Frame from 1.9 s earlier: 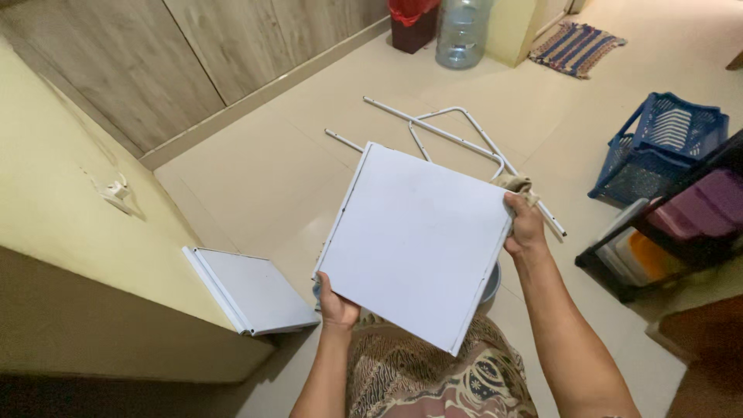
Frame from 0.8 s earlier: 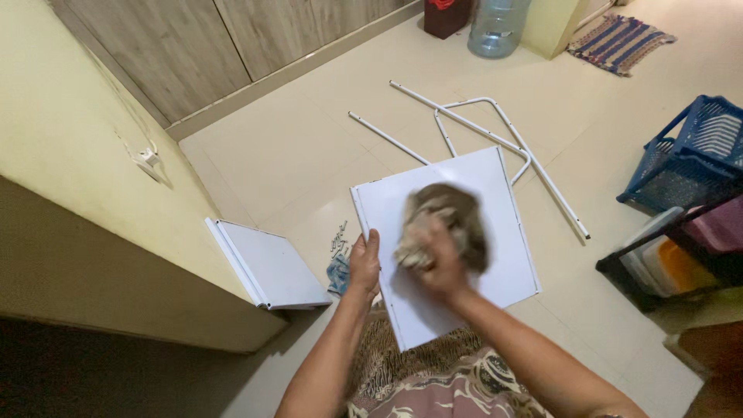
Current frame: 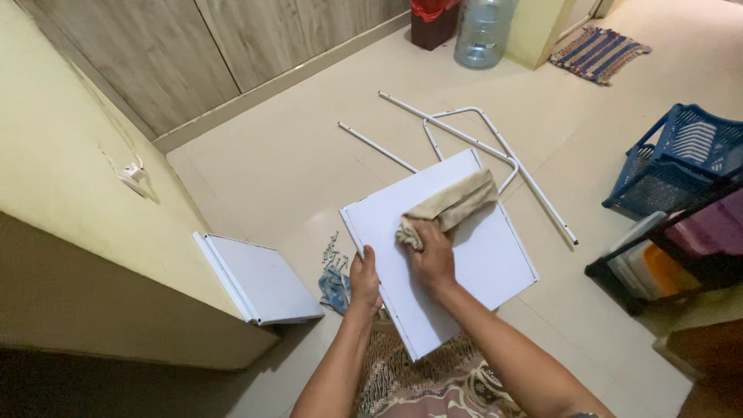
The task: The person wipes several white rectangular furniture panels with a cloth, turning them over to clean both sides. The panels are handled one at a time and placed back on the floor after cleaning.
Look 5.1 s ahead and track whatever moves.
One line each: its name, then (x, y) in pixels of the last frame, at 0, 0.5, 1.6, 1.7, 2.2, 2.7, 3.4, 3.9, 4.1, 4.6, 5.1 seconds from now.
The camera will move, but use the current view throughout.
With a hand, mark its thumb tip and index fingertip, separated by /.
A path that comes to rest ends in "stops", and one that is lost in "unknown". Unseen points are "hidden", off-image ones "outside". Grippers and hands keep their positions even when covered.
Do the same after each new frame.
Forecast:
white rectangular panel: (439, 253) (440, 281) (387, 240) (384, 237) (379, 210) (386, 201) (396, 214) (390, 220) (389, 220) (389, 222) (382, 215)
beige cleaning cloth: (447, 207) (493, 212) (412, 267) (411, 264) (398, 247) (422, 238) (434, 252) (420, 235) (419, 239) (420, 241) (429, 258)
left hand: (368, 249)/(380, 244) (382, 262)/(391, 260) (377, 286)/(354, 261) (366, 281)/(335, 264) (366, 264)/(352, 258) (346, 248)/(335, 254) (341, 240)/(355, 241) (345, 253)/(348, 263) (345, 252)/(347, 261) (347, 255)/(350, 264) (353, 261)/(340, 257)
right hand: (402, 246)/(407, 229) (480, 207)/(480, 187) (402, 253)/(402, 236) (409, 244)/(413, 230) (413, 228)/(416, 222) (437, 213)/(436, 204) (453, 221)/(444, 221) (430, 205)/(421, 212) (427, 209)/(419, 216) (430, 214)/(424, 219) (449, 239)/(433, 240)

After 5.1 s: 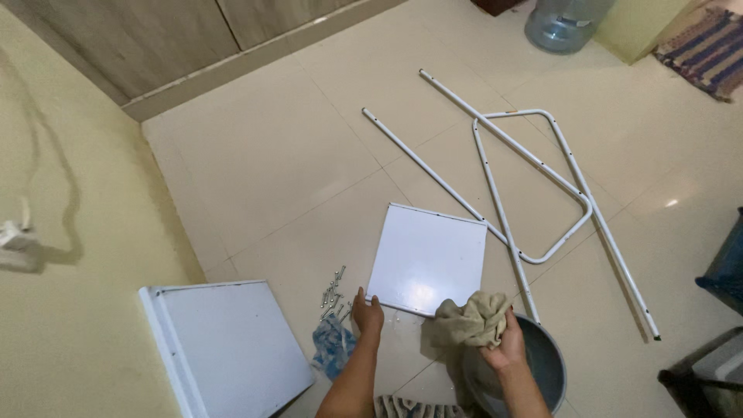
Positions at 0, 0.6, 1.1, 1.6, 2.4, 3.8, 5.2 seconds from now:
white rectangular panel: (427, 260) (458, 300) stops
white rectangular panel: (232, 351) (232, 351) (259, 354) (250, 345) (250, 318) outside outside
beige cleaning cloth: (474, 319) (453, 398) outside (443, 405) (451, 417) outside (534, 403)
left hand: (374, 291)/(359, 281) (297, 415)/(275, 411) (275, 390)/(258, 396) (271, 379)/(260, 383) (281, 350)/(267, 338) (521, 402)/(513, 408) (464, 376)/(478, 388)
right hand: (506, 302)/(484, 295) (493, 372)/(466, 363) (495, 392)/(467, 380) (476, 379)/(448, 367) (487, 386)/(459, 377) outside (534, 397)/(550, 393)

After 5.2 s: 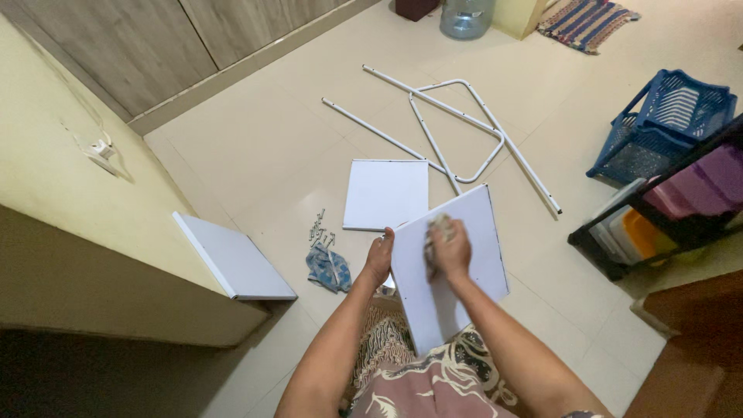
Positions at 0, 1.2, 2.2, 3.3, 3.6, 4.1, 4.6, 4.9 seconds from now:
beige cleaning cloth: (437, 238) (397, 263) (453, 244) (431, 230) (438, 287) (405, 238) (419, 277) (424, 245)
left hand: (387, 228)/(404, 244) (384, 219)/(410, 229) (390, 224)/(409, 231) (397, 225)/(419, 229) (383, 218)/(413, 223) (393, 214)/(424, 220) (399, 223)/(420, 220) (405, 221)/(423, 214)
right hand: (434, 231)/(446, 230) (400, 258)/(403, 241) (444, 254)/(451, 242) (424, 221)/(430, 215) (405, 294)/(405, 282) (402, 247)/(403, 231) (418, 283)/(414, 270) (396, 264)/(391, 249)

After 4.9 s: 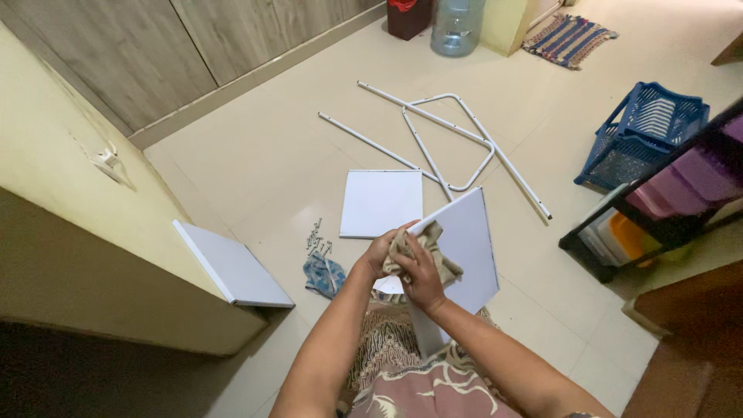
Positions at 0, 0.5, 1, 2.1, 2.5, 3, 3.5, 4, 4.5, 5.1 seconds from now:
white rectangular panel: (453, 265) (459, 268) (449, 261) (441, 277) (440, 276) (441, 274) (452, 267) (429, 225) (436, 270) (453, 291)
beige cleaning cloth: (423, 251) (424, 258) (438, 277) (464, 208) (438, 219) (484, 218) (446, 195) (377, 228) (475, 181) (470, 223)
left hand: (403, 229)/(421, 222) (428, 230)/(440, 220) (417, 226)/(430, 219) (409, 263)/(422, 240) (402, 270)/(416, 258) (395, 283)/(410, 262) (409, 265)/(409, 263) (396, 248)/(399, 246) (387, 246)/(392, 251) (397, 237)/(407, 259)
right hand: (395, 269)/(391, 255) (408, 278)/(405, 268) (426, 319)/(419, 309) (432, 220)/(432, 216) (435, 219)/(431, 211) (482, 197)/(490, 195) (427, 174)/(433, 170) (373, 228)/(374, 218) (467, 173)/(471, 164) (465, 233)/(465, 220)

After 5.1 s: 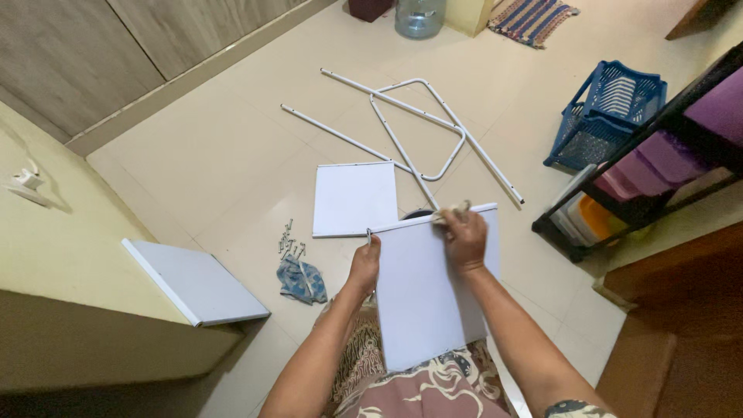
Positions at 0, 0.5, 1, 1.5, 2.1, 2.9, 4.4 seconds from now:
beige cleaning cloth: (450, 217) (389, 253) (468, 235) (431, 222) (394, 237) (405, 227) (424, 247)
right hand: (446, 228)/(445, 214) (388, 255)/(386, 242) (450, 224)/(456, 218) (426, 228)/(428, 218) (388, 249)/(382, 233) (393, 228)/(391, 216) (476, 218)/(481, 211)

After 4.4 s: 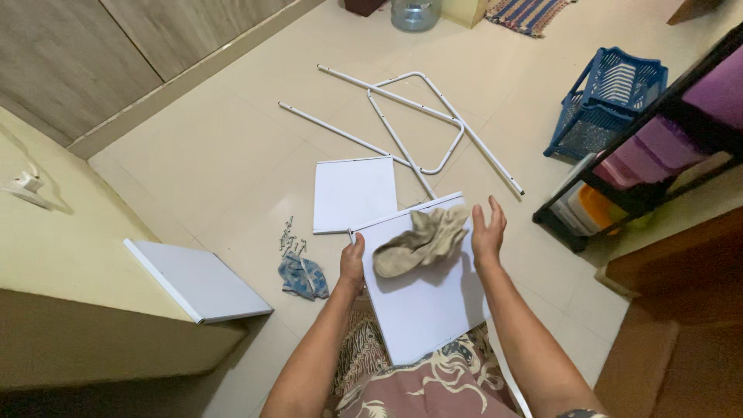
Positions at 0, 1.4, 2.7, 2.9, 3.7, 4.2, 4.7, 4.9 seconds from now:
white rectangular panel: (423, 279) (433, 235) (422, 269) (426, 262) (422, 263) (418, 253) (422, 266) (424, 267)
beige cleaning cloth: (420, 242) (467, 187) (440, 205) (411, 208) (410, 183) (479, 206) (412, 207) (472, 207)
left hand: (358, 234)/(376, 240) (339, 242)/(366, 231) (391, 242)/(390, 230) (394, 243)/(390, 238) (388, 245)/(387, 235) (374, 240)/(376, 230) (381, 252)/(382, 244) (385, 256)/(386, 247)
right hand: (470, 210)/(476, 203) (449, 174)/(466, 157) (404, 206)/(409, 189) (368, 219)/(369, 215) (407, 185)/(412, 177) (491, 176)/(489, 185) (414, 226)/(409, 212) (467, 216)/(467, 200)

